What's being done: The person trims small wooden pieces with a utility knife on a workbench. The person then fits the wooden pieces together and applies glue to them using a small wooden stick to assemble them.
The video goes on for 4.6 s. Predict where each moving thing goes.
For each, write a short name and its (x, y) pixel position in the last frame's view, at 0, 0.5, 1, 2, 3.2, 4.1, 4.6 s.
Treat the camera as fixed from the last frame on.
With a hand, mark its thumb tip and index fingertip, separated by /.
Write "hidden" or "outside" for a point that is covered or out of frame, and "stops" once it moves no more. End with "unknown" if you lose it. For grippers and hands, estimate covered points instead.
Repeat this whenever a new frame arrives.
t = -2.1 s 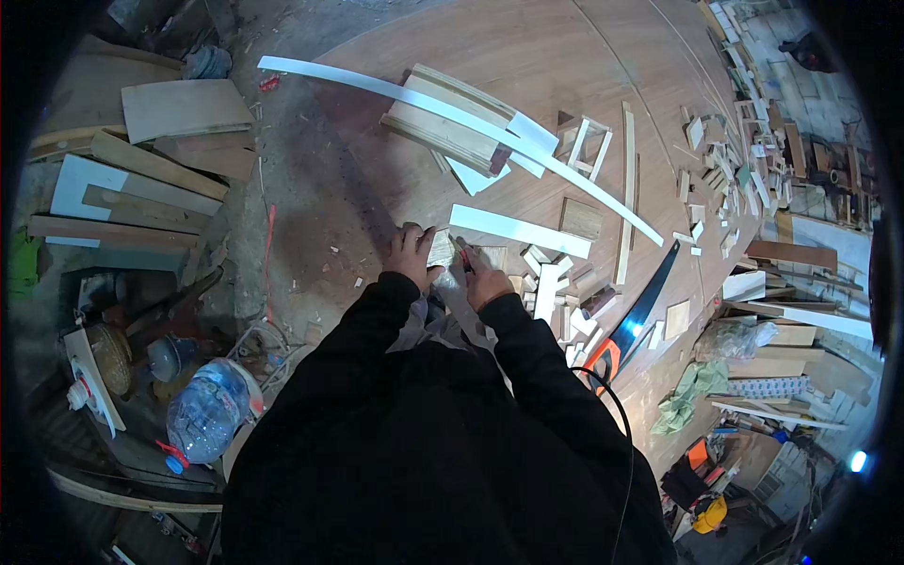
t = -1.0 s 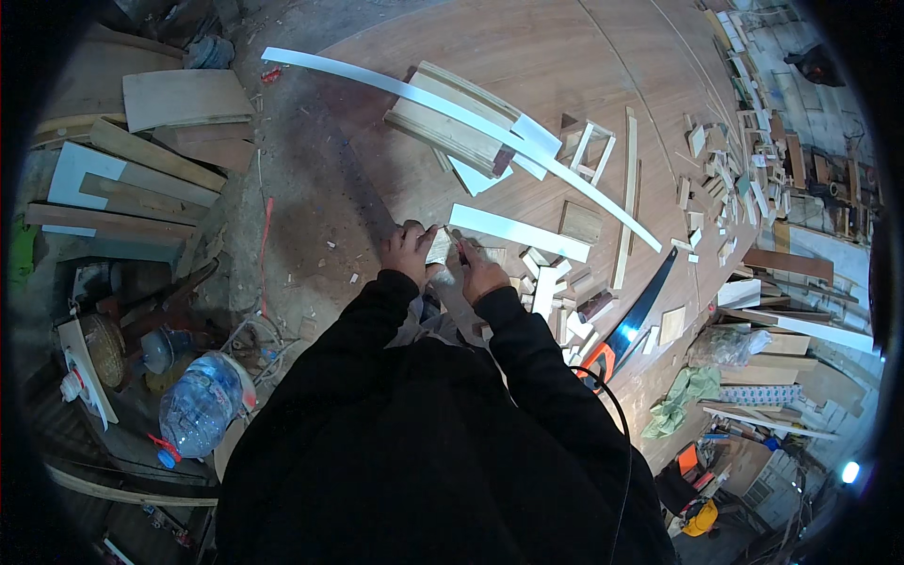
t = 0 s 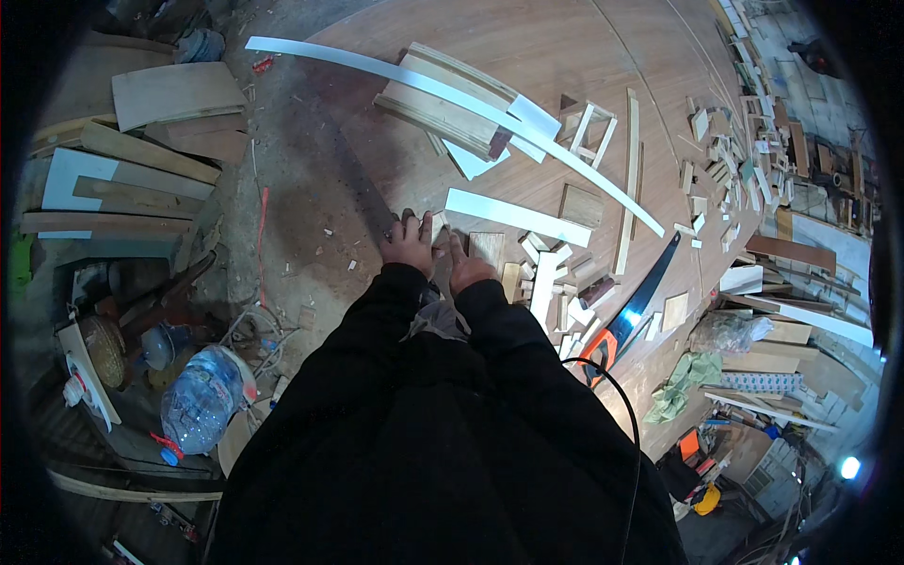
red utility knife: (452, 240) (459, 261) (460, 264) (462, 263) (463, 249) (475, 298) (484, 239)
right hand: (454, 263)/(454, 231) (466, 290)/(462, 254) (467, 289)/(466, 258) (469, 293)/(465, 252) (468, 281)/(467, 244) (481, 316)/(476, 279) (492, 268)/(498, 228)

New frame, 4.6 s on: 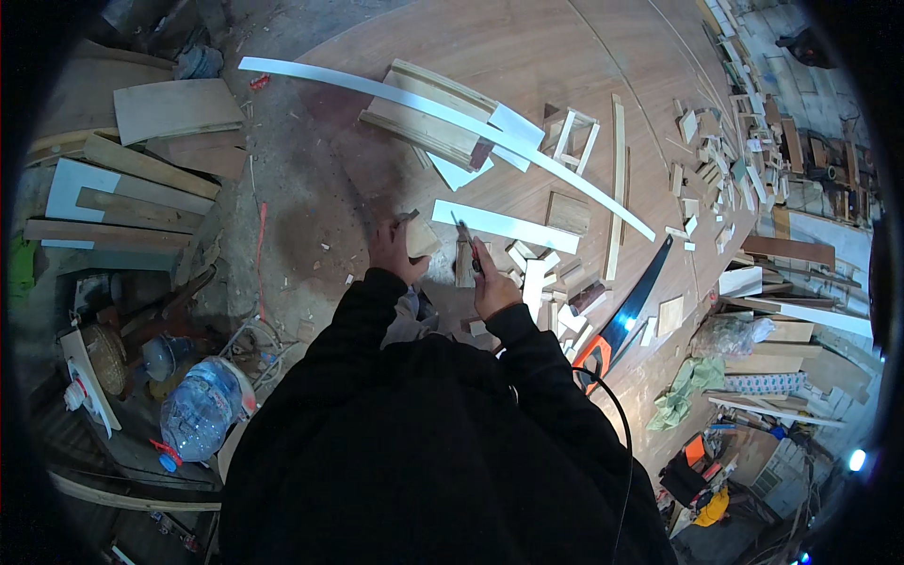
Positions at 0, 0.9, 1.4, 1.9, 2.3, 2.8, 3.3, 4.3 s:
red utility knife: (470, 249) (485, 256) (502, 278) stops
small square wooden panel with white back: (420, 237) (441, 277) (463, 352) (467, 409) (484, 432) (441, 370) (404, 242) hidden
left hand: (423, 255)/(407, 218) (440, 299)/(444, 256) (440, 350)/(462, 312) (452, 407)/(463, 383) (469, 417)/(485, 414) (438, 366)/(437, 353) (391, 253)/(401, 233) (459, 224)/(477, 201)
right hand: (478, 277)/(482, 237) (493, 264)/(492, 268) (484, 318)/(478, 348) (492, 340)/(458, 361) (506, 364)/(474, 386) (499, 327)/(487, 338) (486, 306)/(485, 306) (485, 285)/(501, 275)

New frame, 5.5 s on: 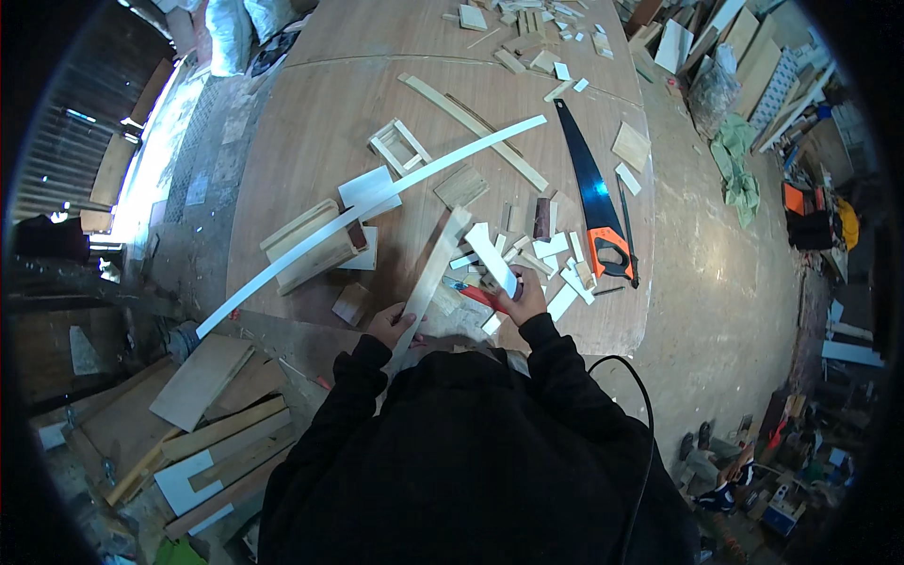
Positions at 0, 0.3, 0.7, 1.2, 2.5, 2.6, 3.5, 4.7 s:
wide straight white-faced strip: (428, 282) (435, 287) (410, 315) (412, 312) (439, 278) stops
L-shaped white wooden piece: (492, 258) (503, 261) (512, 273) stops
square plywood piece: hidden hidden (562, 214) (557, 209) (489, 312) (466, 329) (468, 336) (457, 340)
dark reddish-brown block: (542, 219) (542, 219) (542, 219) (542, 219) (542, 219) (542, 219) (513, 221) (536, 237)
left hand: (412, 314)/(416, 314) (429, 334)/(429, 320) (428, 342)/(420, 338) (427, 337)/(419, 337) (490, 327)/(475, 309) (464, 330)/(453, 320) (465, 333)/(460, 319) (451, 336)/(446, 321)
right hand: (498, 289)/(513, 269) (506, 291)/(518, 269) (523, 290)/(526, 262) (556, 231)/(560, 196) (508, 300)/(493, 314) (503, 298)/(492, 300) (511, 225)/(500, 208) (524, 198)/(513, 203)

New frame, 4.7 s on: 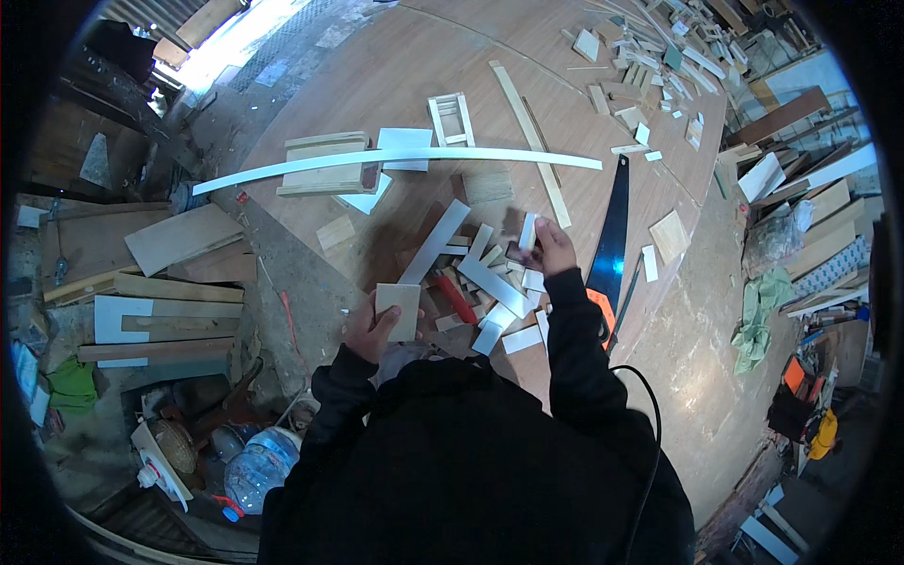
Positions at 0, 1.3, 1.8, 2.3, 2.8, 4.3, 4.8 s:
square plywood piece: (397, 312) (440, 341) (430, 362) (427, 376) (424, 387) (394, 324) (388, 322)
small white-faced wooden block: (528, 232) (452, 357) (434, 370) (440, 379) (434, 391) hidden hidden
left hand: (396, 308)/(401, 293) (436, 366)/(448, 326) (415, 393)/(430, 339) (431, 407)/(432, 345) (417, 417)/(427, 359) (391, 319)/(398, 311) (385, 316)/(391, 312)
right hand: (537, 223)/(526, 222) (436, 382)/(445, 339) (460, 373)/(468, 345) (470, 372)/(465, 354) (464, 378)/(472, 352) (548, 309)/(550, 307) (511, 320)/(522, 307)

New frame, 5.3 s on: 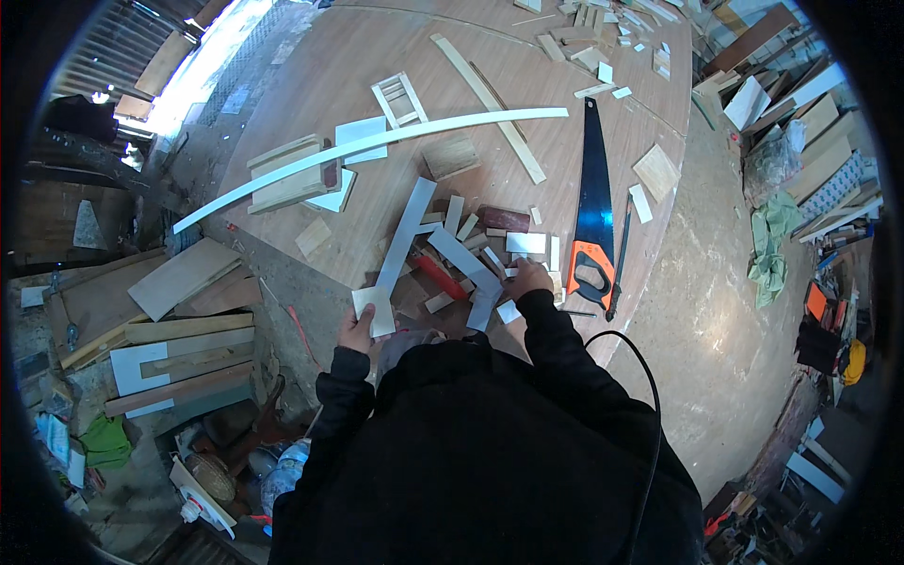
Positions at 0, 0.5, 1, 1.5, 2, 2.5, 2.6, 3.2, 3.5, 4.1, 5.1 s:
square plywood piece: (373, 311) (371, 309) (367, 307) (398, 280) (391, 264) stops
small white-faced wooden block: hidden hidden hidden (486, 254) (456, 267) (414, 287) (413, 290) (415, 296) (411, 299) (401, 307) (394, 322)
small white-faced wooden block: hidden (511, 251) (507, 254) (498, 251) (503, 262) (436, 276) (434, 285) (433, 298) (429, 300) (415, 316) (413, 321)
left hand: (369, 305)/(375, 298) (367, 305)/(372, 296) (361, 303)/(369, 295) (395, 281)/(386, 277) (449, 279)/(454, 253) (425, 301)/(427, 276) (422, 304)/(424, 278) (424, 307)/(426, 292) (421, 308)/(424, 293) (408, 319)/(413, 298) (405, 337)/(408, 310)
right hand: (505, 280)/(514, 270) (499, 260)/(498, 262) (500, 268)/(513, 254) (496, 266)/(497, 265) (467, 291)/(473, 281) (458, 278)/(443, 278) (445, 293)/(439, 285) (440, 318)/(443, 304) (438, 324)/(440, 307) (425, 341)/(427, 320) (426, 353)/(429, 331)

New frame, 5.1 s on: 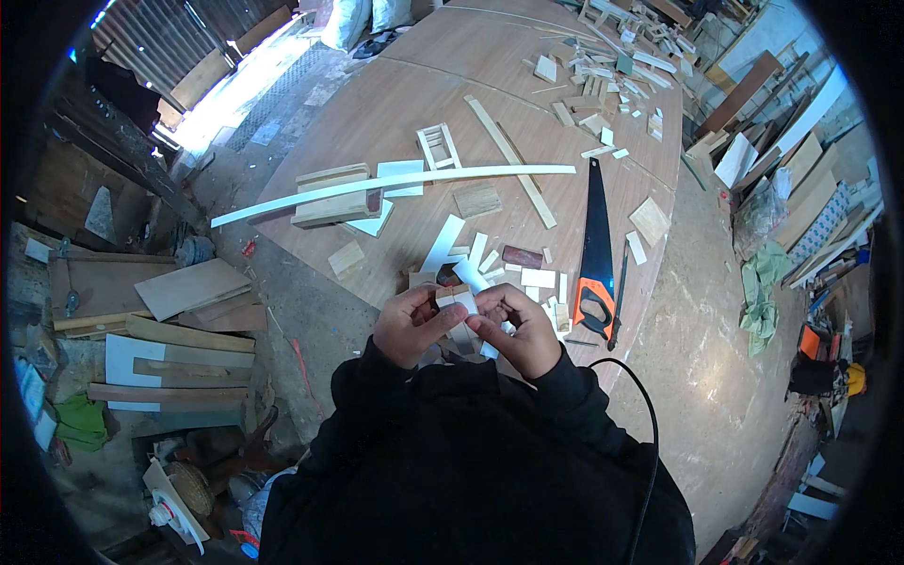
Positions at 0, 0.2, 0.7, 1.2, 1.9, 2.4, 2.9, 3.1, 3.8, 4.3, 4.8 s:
small white-faced wooden block: (446, 301) (446, 300) (427, 324) (415, 334) (395, 341) (431, 312) (455, 293) (451, 295) (443, 309) (398, 330) (414, 282)
small white-faced wooden block: (463, 299) (465, 298) (440, 322) (425, 332) (402, 334) (442, 307) (467, 290) (464, 293) (458, 310) (526, 313) (531, 298)
thin short wooden stick: hidden hidden (495, 255) (495, 255) (493, 259) (500, 255) (505, 255) (503, 258) (479, 292) (535, 304) (538, 289)
left hand: (457, 310)/(457, 295) (457, 309)/(457, 295) (435, 326)/(432, 318) (419, 331)/(415, 325) (393, 332)/(393, 333) (432, 309)/(427, 301) (463, 298)/(455, 282) (460, 302)/(453, 287) (453, 308)/(450, 302) (399, 319)/(402, 320) (423, 278)/(421, 286)
right hand: (473, 327)/(476, 310) (473, 325)/(476, 308) (449, 342)/(453, 325) (439, 358)/(438, 338) (496, 262)/(492, 258) (500, 287)/(497, 277) (488, 311)/(486, 291) (487, 314)/(487, 291) (470, 327)/(472, 313) (525, 325)/(536, 319) (530, 305)/(542, 298)

